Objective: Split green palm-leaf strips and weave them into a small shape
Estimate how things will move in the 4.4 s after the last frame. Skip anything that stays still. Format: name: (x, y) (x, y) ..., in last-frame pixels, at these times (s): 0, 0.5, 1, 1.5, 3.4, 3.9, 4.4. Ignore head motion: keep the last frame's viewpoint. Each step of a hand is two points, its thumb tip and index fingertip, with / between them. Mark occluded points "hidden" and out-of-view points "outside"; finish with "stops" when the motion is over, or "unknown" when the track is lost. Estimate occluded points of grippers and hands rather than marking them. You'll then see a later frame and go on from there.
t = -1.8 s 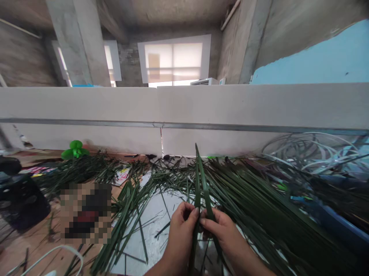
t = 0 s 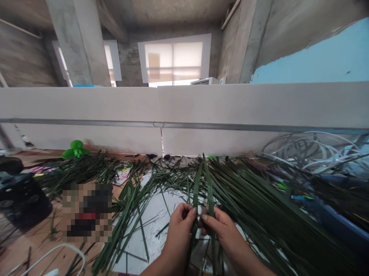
split green palm-leaf strip: (203, 202) (199, 207) (202, 208) (204, 206) hidden (223, 183) (195, 190)
left hand: (200, 207)/(195, 215) (199, 208)/(194, 214) (203, 213)/(197, 218) (201, 208)/(195, 215) (174, 187)/(172, 165) (180, 180)/(186, 172) (197, 187)/(194, 189)
right hand: (200, 214)/(201, 217) (195, 222)/(195, 224) (199, 219)/(199, 220) (202, 215)/(201, 216) unknown

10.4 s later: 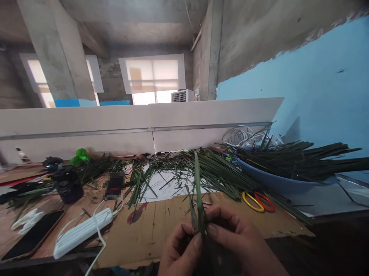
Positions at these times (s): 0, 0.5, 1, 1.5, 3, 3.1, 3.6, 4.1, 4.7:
split green palm-leaf strip: (201, 221) (191, 211) (197, 211) (197, 217) (198, 218) (198, 218) (197, 218) (194, 211) (197, 212)
right hand: (204, 225)/(203, 225) (192, 212)/(193, 213) (201, 195)/(197, 200) (202, 207)/(198, 202) (197, 208)/(200, 216) (196, 208)/(199, 216) (196, 211)/(195, 208) (194, 208)/(195, 209) (201, 201)/(199, 194)

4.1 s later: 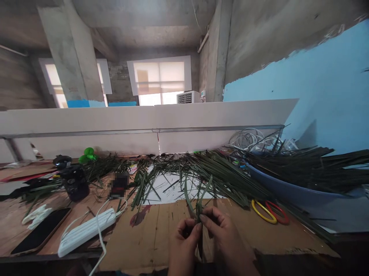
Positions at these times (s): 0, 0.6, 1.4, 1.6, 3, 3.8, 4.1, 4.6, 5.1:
split green palm-leaf strip: (199, 218) (202, 220) (202, 222) (198, 221) (201, 226) (210, 218) (219, 214) (219, 212) (219, 217)
left hand: (201, 225)/(198, 228) (202, 231)/(201, 231) (202, 231)/(201, 235) (199, 229)/(197, 230) (204, 238)/(202, 235) (196, 224)/(198, 210) (205, 211)/(210, 213) (194, 207)/(203, 204) (202, 223)/(206, 209)
right hand: (200, 215)/(201, 216) (207, 208)/(205, 200) (203, 212)/(202, 212) (201, 219)/(202, 219) (205, 234)/(201, 232) (215, 226)/(211, 231) (226, 219)/(220, 227) (235, 222)/(231, 231) (226, 226)/(221, 233)

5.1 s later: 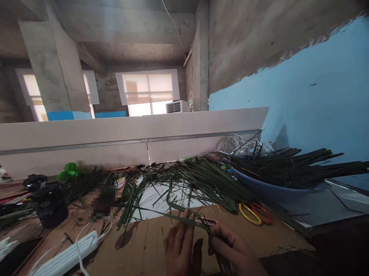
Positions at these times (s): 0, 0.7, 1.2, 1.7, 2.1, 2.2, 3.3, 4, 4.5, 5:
split green palm-leaf strip: (206, 228) (215, 233) (226, 226) (224, 222) (216, 222) (213, 223) (194, 229) (192, 231) (198, 239) (191, 238)
left hand: (191, 236)/(194, 220) (208, 242)/(217, 252) unknown
right hand: (212, 236)/(209, 244) (217, 235)/(214, 240) (229, 220)/(224, 221) (230, 220)/(227, 226) (224, 227)/(219, 234) (220, 228)/(215, 234) (198, 236)/(193, 240) (196, 234)/(192, 237) (202, 226)/(200, 228) (210, 218)/(207, 223)

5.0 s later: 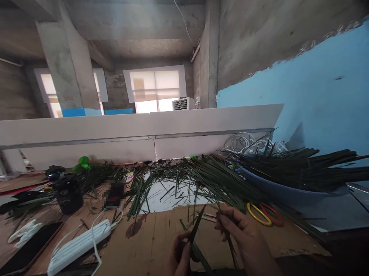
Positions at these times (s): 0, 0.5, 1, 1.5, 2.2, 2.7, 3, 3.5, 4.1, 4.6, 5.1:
split green palm-leaf strip: (199, 232) (199, 228) (198, 226) (192, 231) (189, 235) stops
right hand: (218, 214)/(215, 218) (201, 229)/(196, 232) (200, 236)/(196, 239) (196, 240)/(195, 250) (194, 245)/(194, 254) (197, 241)/(196, 251) (197, 241)/(196, 252) (198, 238)/(196, 246) (197, 239)/(198, 251) (198, 237)/(195, 246) (198, 239)/(196, 248)

